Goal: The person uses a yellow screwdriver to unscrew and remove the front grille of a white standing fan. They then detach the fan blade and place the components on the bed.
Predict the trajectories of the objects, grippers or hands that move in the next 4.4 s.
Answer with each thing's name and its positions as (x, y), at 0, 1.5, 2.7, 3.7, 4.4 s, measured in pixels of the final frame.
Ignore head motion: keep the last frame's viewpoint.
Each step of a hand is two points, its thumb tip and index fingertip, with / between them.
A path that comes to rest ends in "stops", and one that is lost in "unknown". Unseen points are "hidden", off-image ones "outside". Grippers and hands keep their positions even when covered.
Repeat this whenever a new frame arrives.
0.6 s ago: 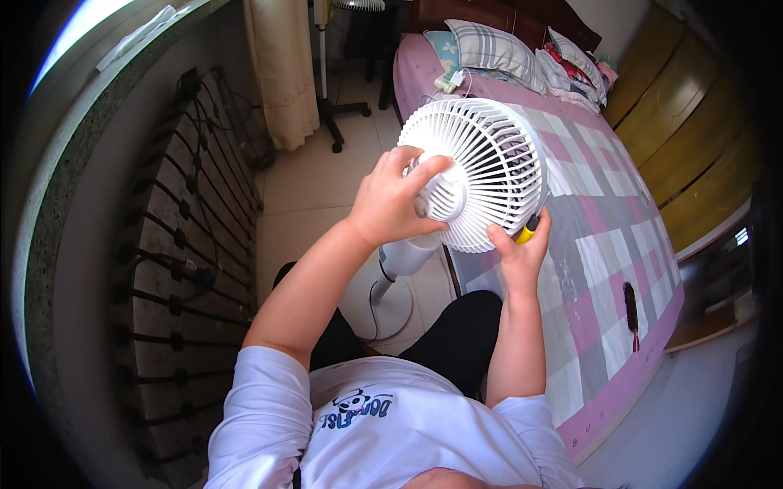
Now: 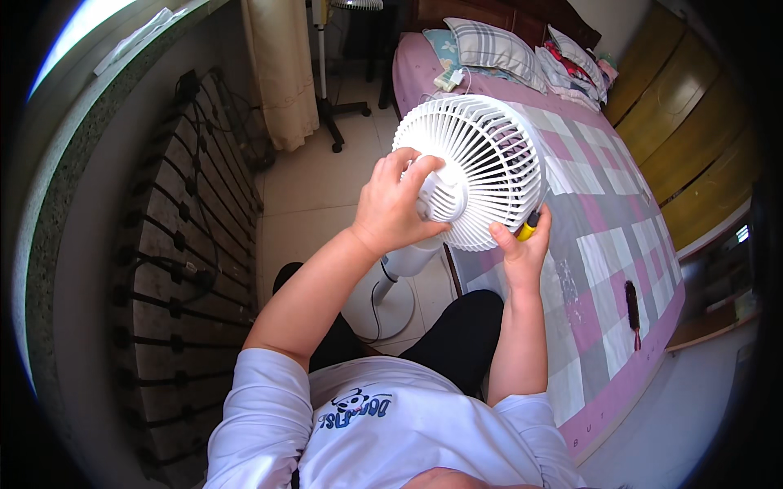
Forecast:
yellow and black screwdriver: (529, 225) (519, 217) (506, 245) stops
left hand: (439, 224)/(438, 163) (436, 203)/(409, 139) (409, 234)/(386, 174) (423, 232)/(399, 170) (417, 233)/(394, 174)
right hand: (492, 224)/(528, 195) (467, 211)/(516, 193) (444, 249)/(527, 215) (455, 246)/(525, 212) (447, 249)/(525, 217)

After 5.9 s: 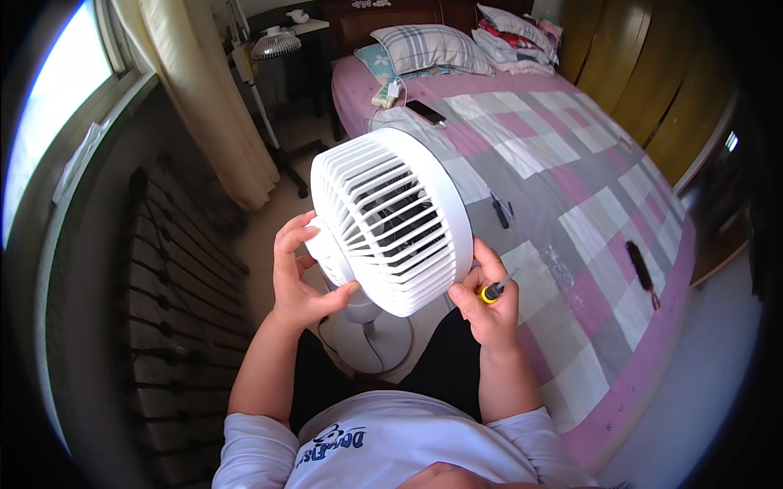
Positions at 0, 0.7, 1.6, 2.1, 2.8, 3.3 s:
white standing fan: (390, 220) (361, 196) (312, 212) (270, 225) (276, 245) (302, 249)
yellow and black screwdriver: (493, 291) (442, 297) (370, 344) (366, 351) (359, 300) (453, 268)
left hand: (356, 286)/(311, 228) (292, 241)/(268, 178) (243, 199)/(255, 181) (233, 220)/(244, 198) (231, 227)/(241, 205) (257, 264)/(260, 233)
right hand: (448, 290)/(466, 238) (414, 274)/(431, 246) (350, 325)/(356, 296) (352, 336)/(355, 324) (341, 302)/(336, 290) (446, 274)/(455, 254)

